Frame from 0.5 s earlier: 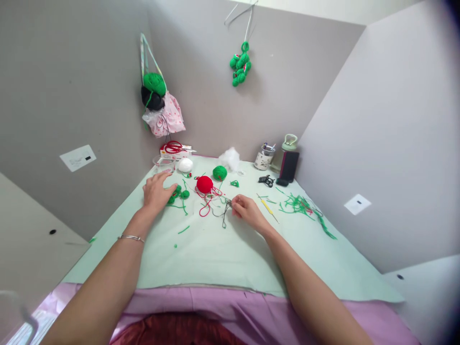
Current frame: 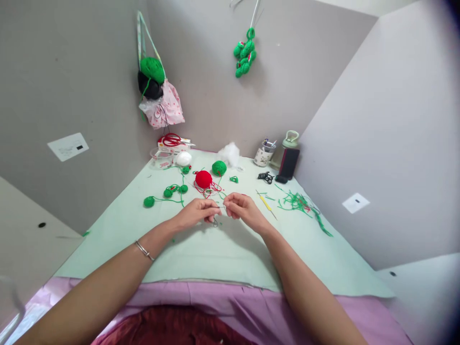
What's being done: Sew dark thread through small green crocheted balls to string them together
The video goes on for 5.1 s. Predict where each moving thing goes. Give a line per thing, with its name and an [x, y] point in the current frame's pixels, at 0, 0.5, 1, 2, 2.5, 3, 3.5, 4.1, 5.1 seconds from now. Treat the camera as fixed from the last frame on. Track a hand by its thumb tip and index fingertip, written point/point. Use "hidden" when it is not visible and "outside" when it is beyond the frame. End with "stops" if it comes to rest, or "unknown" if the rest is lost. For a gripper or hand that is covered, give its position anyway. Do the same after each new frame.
dark thread: [218, 216] [222, 201] [230, 178] [222, 209] [210, 245] [213, 243] [211, 241] [211, 241] [205, 177]
left hand: [221, 211]/[220, 217] [217, 203]/[217, 212] [185, 170]/[187, 176] [184, 207]/[184, 216] [222, 218]/[217, 212] [221, 209]/[218, 212] [221, 206]/[221, 210] [220, 211]/[216, 213] [141, 163]/[137, 160]
right hand: [223, 204]/[224, 206] [240, 198]/[240, 203] [264, 184]/[262, 186] [260, 182]/[262, 186] [218, 213]/[219, 221] [225, 203]/[225, 203] [227, 199]/[225, 203] [224, 201]/[224, 207] [270, 178]/[272, 186]

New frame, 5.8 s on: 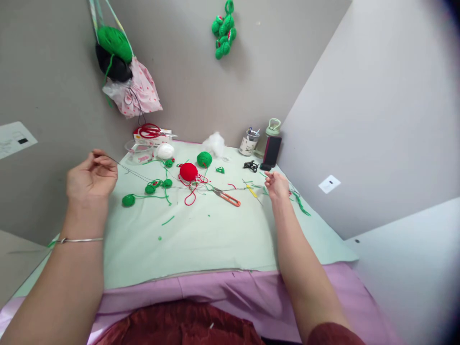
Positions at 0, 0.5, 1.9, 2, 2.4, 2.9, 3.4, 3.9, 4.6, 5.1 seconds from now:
dark thread: [183, 187] [174, 186] [207, 197] [208, 197] [203, 193] [207, 194] [211, 199] [219, 176] [125, 163] [109, 172]
left hand: [95, 156]/[91, 152] [90, 153]/[83, 151] [211, 193]/[214, 184] [210, 194]/[214, 199] [202, 188]/[199, 196] [208, 196]/[206, 200] [211, 202]/[211, 205] [179, 177]/[178, 182] [78, 115]/[76, 125] [106, 126]/[108, 132]
right hand: [272, 167]/[273, 174] [245, 189]/[250, 194] [214, 192]/[216, 194] [213, 193]/[215, 196] [248, 173]/[250, 173] [207, 189]/[209, 198] [216, 186]/[216, 191] [253, 166]/[256, 170] [204, 130]/[210, 134] [154, 144]/[150, 137]

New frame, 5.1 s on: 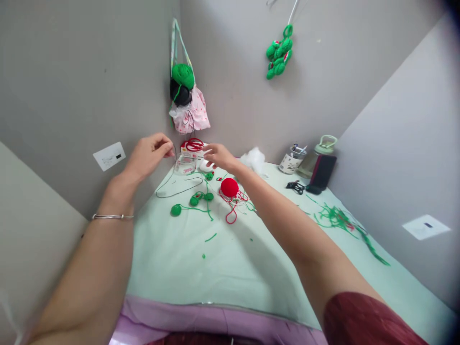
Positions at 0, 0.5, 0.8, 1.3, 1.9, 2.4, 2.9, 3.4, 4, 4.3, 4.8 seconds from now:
dark thread: [171, 186] [181, 193] stops
small green crocheted ball: [208, 196] [208, 196] [208, 196] [208, 196] [208, 196] [208, 196] hidden hidden [250, 201] [235, 192] [237, 218]
orange thread snips: [276, 221] [276, 221] [276, 221] [276, 221] [276, 221] [276, 221] [286, 213] [290, 215] [296, 217] [300, 219] [300, 219]
right hand: [204, 160]/[201, 154] [294, 202]/[291, 207] [292, 221]/[292, 225] [294, 233]/[285, 231] [281, 215]/[280, 215] [275, 213]/[273, 215] [290, 199]/[293, 204] [267, 195]/[268, 195] [264, 206]/[263, 208] [253, 225]/[255, 226] [262, 211]/[263, 215]

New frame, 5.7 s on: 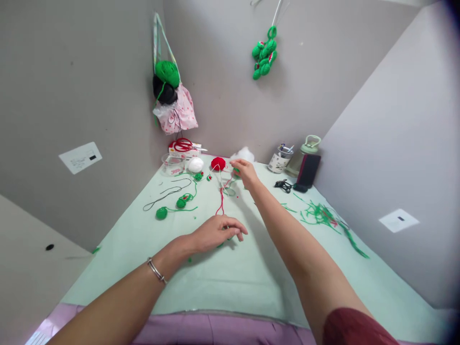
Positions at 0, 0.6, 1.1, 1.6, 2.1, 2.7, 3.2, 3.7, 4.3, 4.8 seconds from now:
small green crocheted ball: [227, 239] [225, 236] [227, 239] [223, 239] [226, 228] [219, 222] [214, 217] [223, 223] [191, 199] [176, 187]
pile of green yarn scraps: [323, 216] [323, 216] [323, 216] [323, 216] [323, 216] [323, 216] [323, 216] [324, 216] [330, 235] [340, 237]
left hand: [240, 231]/[248, 236] [235, 218]/[237, 222] [238, 222]/[242, 227] [235, 217]/[240, 223] [232, 203]/[235, 205] [239, 212]/[236, 223] [222, 194]/[224, 200] [226, 197]/[227, 203] [189, 170]/[192, 175] [166, 159]/[167, 166]
right hand: [229, 162]/[232, 165] [245, 221]/[244, 224] [250, 212]/[251, 217] [248, 215]/[248, 220] [246, 213]/[246, 216] [239, 215]/[239, 218] [290, 209]/[282, 205] [316, 202]/[318, 195] [311, 223]/[306, 218] [192, 214]/[191, 213]

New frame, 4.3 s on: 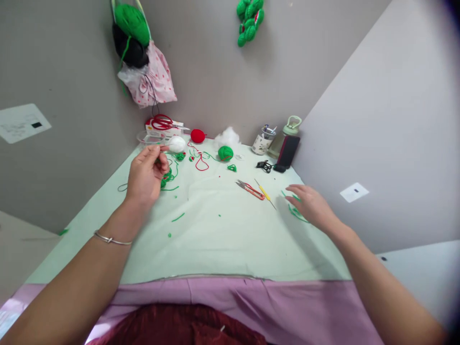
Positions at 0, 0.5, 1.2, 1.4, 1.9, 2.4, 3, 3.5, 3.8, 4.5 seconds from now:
small green crocheted ball: [167, 175] [150, 164] [158, 170] [160, 173] [165, 175] [167, 176] [164, 180] [169, 179] stops
short red yarn scrap: hidden hidden hidden hidden hidden hidden hidden [197, 195] [197, 197] [169, 244]
left hand: [162, 144]/[166, 150] [134, 131]/[137, 140] [146, 140]/[150, 145] [152, 141]/[155, 146] [156, 146]/[162, 149] [159, 150]/[166, 151] [162, 151]/[169, 153] [167, 150]/[170, 155] [169, 150]/[172, 156] [172, 153]/[174, 159]
right hand: [284, 198]/[281, 194] [172, 194]/[172, 193] [202, 212]/[199, 216] [222, 181]/[218, 183] [237, 229]/[231, 233] [256, 183]/[252, 184] [250, 175]/[247, 176] [205, 192]/[202, 193] [204, 196]/[201, 198] [176, 240]/[179, 242]

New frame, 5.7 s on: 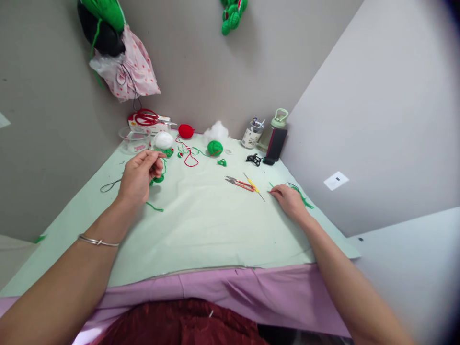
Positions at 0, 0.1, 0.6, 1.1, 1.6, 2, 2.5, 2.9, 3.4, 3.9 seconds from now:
small green crocheted ball: [159, 177] [162, 179] [163, 181] [167, 183] [167, 182] [171, 184] [171, 184] [186, 200] [190, 201] hidden
pile of green yarn scraps: [302, 196] [288, 199] [284, 202] [275, 173] [278, 205] [292, 327] hidden hidden hidden hidden
left hand: [158, 154]/[165, 157] [158, 154]/[165, 157] [162, 156]/[168, 159] [168, 158]/[172, 162] [164, 157]/[170, 160] [169, 157]/[174, 162] [174, 159]/[179, 164] [198, 177]/[200, 184] [202, 181]/[208, 184] [204, 193]/[212, 178]
right hand: [275, 192]/[273, 193] [283, 188]/[280, 190] [280, 206]/[281, 190] [271, 173]/[270, 175] [280, 204]/[279, 204] [304, 337]/[291, 333] [286, 342]/outside [226, 210]/[227, 212] [215, 183]/[214, 188] [211, 187]/[208, 193]

